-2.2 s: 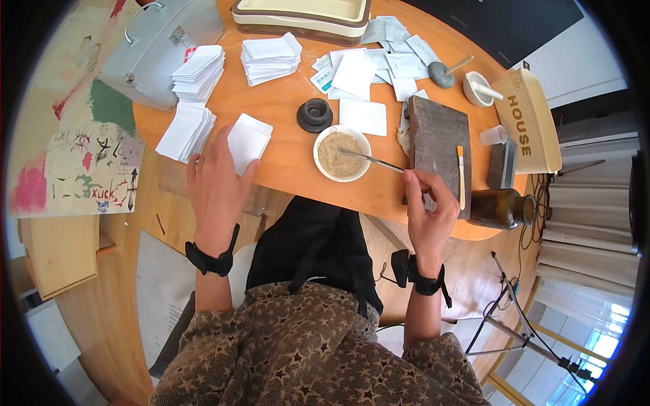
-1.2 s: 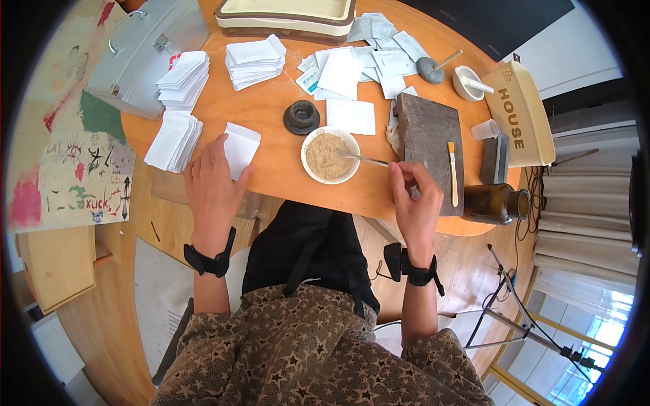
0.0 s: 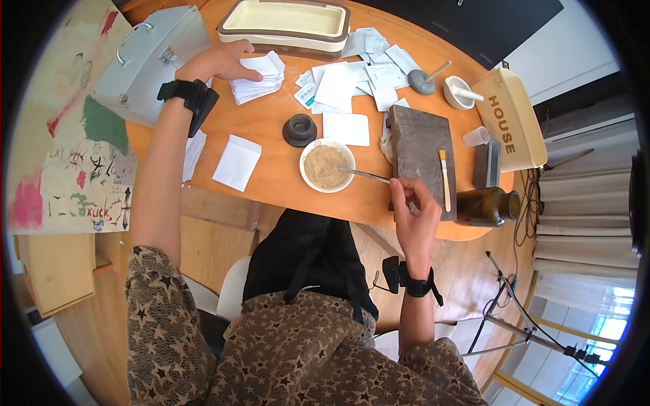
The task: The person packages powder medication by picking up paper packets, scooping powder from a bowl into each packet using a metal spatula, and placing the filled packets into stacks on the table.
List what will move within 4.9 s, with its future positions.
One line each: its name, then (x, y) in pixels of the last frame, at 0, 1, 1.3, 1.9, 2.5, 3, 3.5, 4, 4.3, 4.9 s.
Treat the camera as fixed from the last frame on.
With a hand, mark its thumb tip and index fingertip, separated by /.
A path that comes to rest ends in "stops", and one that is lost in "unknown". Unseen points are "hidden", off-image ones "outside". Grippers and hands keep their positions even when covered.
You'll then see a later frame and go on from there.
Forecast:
metal spatula: (368, 175) (382, 162) (376, 158) (374, 162) (370, 162) (370, 162) (362, 167) (375, 157) (372, 163) (368, 169)
white paper packet: (259, 66) (299, 107) (314, 151) (319, 164) (321, 161) (322, 161) (322, 158) (254, 149) (240, 156) (242, 161)
left hand: (257, 78)/(247, 51) (288, 127)/(284, 87) (301, 173)/(300, 132) (309, 190)/(303, 145) (313, 186)/(309, 139) (313, 187)/(311, 140) (314, 186)/(311, 137) (260, 172)/(238, 136) (243, 176)/(221, 149) (247, 179)/(226, 152)
right hand: (394, 182)/(397, 187) (414, 176)/(415, 179) (411, 172)/(412, 176) (407, 173)/(408, 178) (402, 172)/(402, 177) (402, 170)/(399, 178) (387, 180)/(390, 176) (408, 173)/(411, 174) (404, 176)/(406, 179) (396, 177)/(399, 181)

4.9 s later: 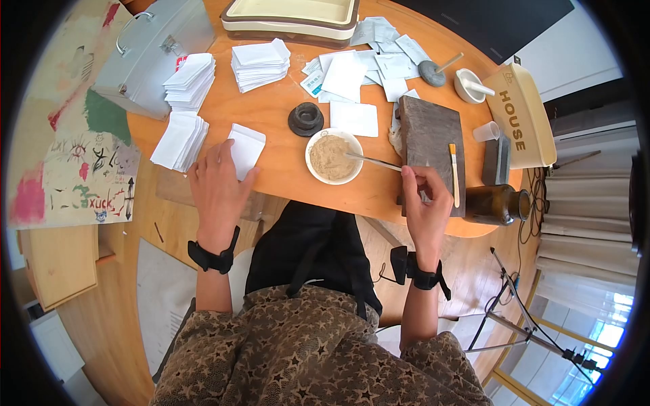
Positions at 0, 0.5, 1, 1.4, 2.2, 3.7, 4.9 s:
white paper packet: (259, 53) (259, 53) (259, 53) (259, 53) (266, 54) (332, 155) (338, 163)
left hand: (250, 170)/(229, 142) (253, 169)/(231, 138) (257, 158)/(237, 124) (255, 88)/(249, 52) (260, 65)/(254, 41) (316, 181)/(316, 132) (321, 187)/(331, 134)
right hand: (406, 170)/(408, 174) (397, 165)/(400, 169) (397, 166)/(399, 171) (399, 168)/(401, 172) (406, 174)/(407, 178) (416, 171)/(416, 176) (422, 169)/(421, 175)

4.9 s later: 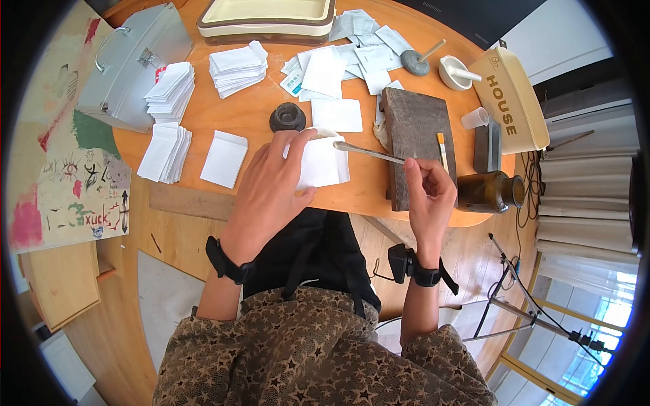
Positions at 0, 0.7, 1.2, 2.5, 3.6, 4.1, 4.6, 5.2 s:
metal spatula: (372, 153) (373, 151) (375, 150) (380, 151) (360, 159) stops
white paper packet: (320, 162) (321, 158) (329, 151) (231, 142) (228, 155) (229, 156) (223, 158) (223, 158)
left hand: (305, 188)/(311, 133) (306, 183)/(317, 131) (313, 172)/(329, 125) (239, 162)/(219, 118) (234, 175)/(212, 141) (239, 172)/(218, 136) (240, 161)/(222, 125) (223, 77)/(217, 51)
right hand: (408, 162)/(408, 168) (409, 160)/(405, 167) (411, 160)/(409, 165) (417, 167)/(418, 168) (390, 166)/(393, 168) (379, 161)/(384, 164) (382, 162)/(386, 167) (384, 164)/(388, 169)

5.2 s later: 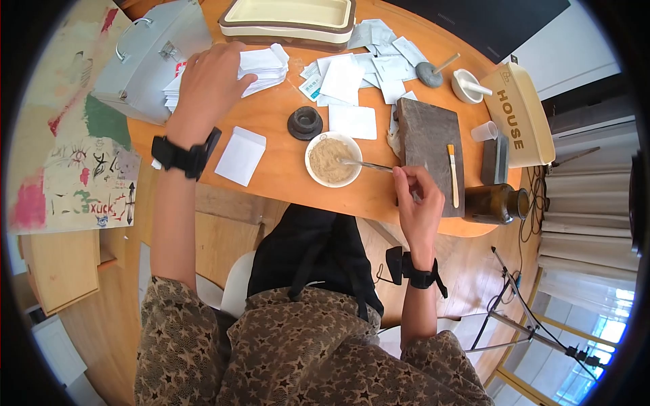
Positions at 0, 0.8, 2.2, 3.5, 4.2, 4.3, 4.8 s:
metal spatula: (370, 164) (373, 167) (403, 163) (374, 170) (368, 173) (366, 170) (369, 159)
white paper packet: (261, 59) (266, 59) (312, 139) (338, 159) (326, 164) (316, 164) (241, 157)
left hand: (246, 77)/(241, 50) (261, 69)/(253, 46) (306, 161)/(301, 116) (326, 184)/(331, 138) (320, 190)/(324, 142) (311, 188)/(313, 140) (249, 173)/(231, 135)
right hand: (397, 171)/(400, 176) (403, 175)/(405, 178) (437, 179)/(435, 182) (403, 179)/(406, 180) (391, 195)/(399, 189) (392, 193)/(399, 189) (395, 175)/(401, 176)

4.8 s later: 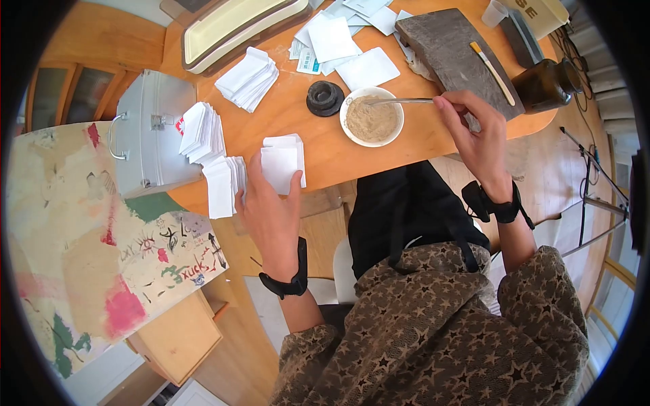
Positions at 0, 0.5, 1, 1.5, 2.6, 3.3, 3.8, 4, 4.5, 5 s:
metal spatula: (402, 100) (406, 103) (408, 102) (409, 102) (412, 102) (413, 109) (420, 109) stops
white paper packet: (282, 165) (289, 156) (305, 150) stops
left hand: (298, 175)/(261, 153) (303, 176)/(267, 157) (309, 188)/(268, 165) (311, 188)/(267, 159) (322, 189)/(281, 157) (243, 75)/(222, 60) (250, 83)/(230, 69) (248, 84)/(229, 70) (249, 85)/(227, 69) (245, 84)/(223, 67)
right hand: (436, 103)/(443, 101) (438, 103)/(443, 102) (437, 101)/(441, 101) (435, 100)/(441, 101) (441, 103)/(447, 105) (443, 110)/(448, 113) (450, 111)/(454, 112) unknown

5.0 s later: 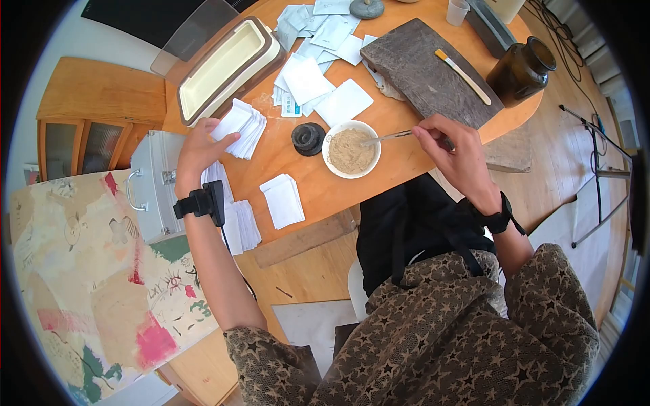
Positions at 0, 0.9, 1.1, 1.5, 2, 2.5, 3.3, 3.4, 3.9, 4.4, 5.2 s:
metal spatula: (390, 134) (393, 130) (392, 124) (372, 134) (375, 133) (374, 130) (375, 121) (374, 120) (370, 123) (370, 120) (382, 125)
white paper packet: (235, 123) (262, 124) (301, 150) (321, 161) (327, 161) (330, 161) (331, 146) (333, 143) (336, 131) (332, 133) (278, 200)
left hand: (237, 136)/(216, 123) (273, 144)/(238, 118) (313, 171)/(276, 140) (329, 184)/(295, 151) (337, 186)/(299, 151) (340, 187)/(302, 152) (335, 169)/(303, 129) (336, 168)/(305, 126) (335, 158)/(310, 114) (332, 159)/(305, 119) (294, 212)/(255, 195)

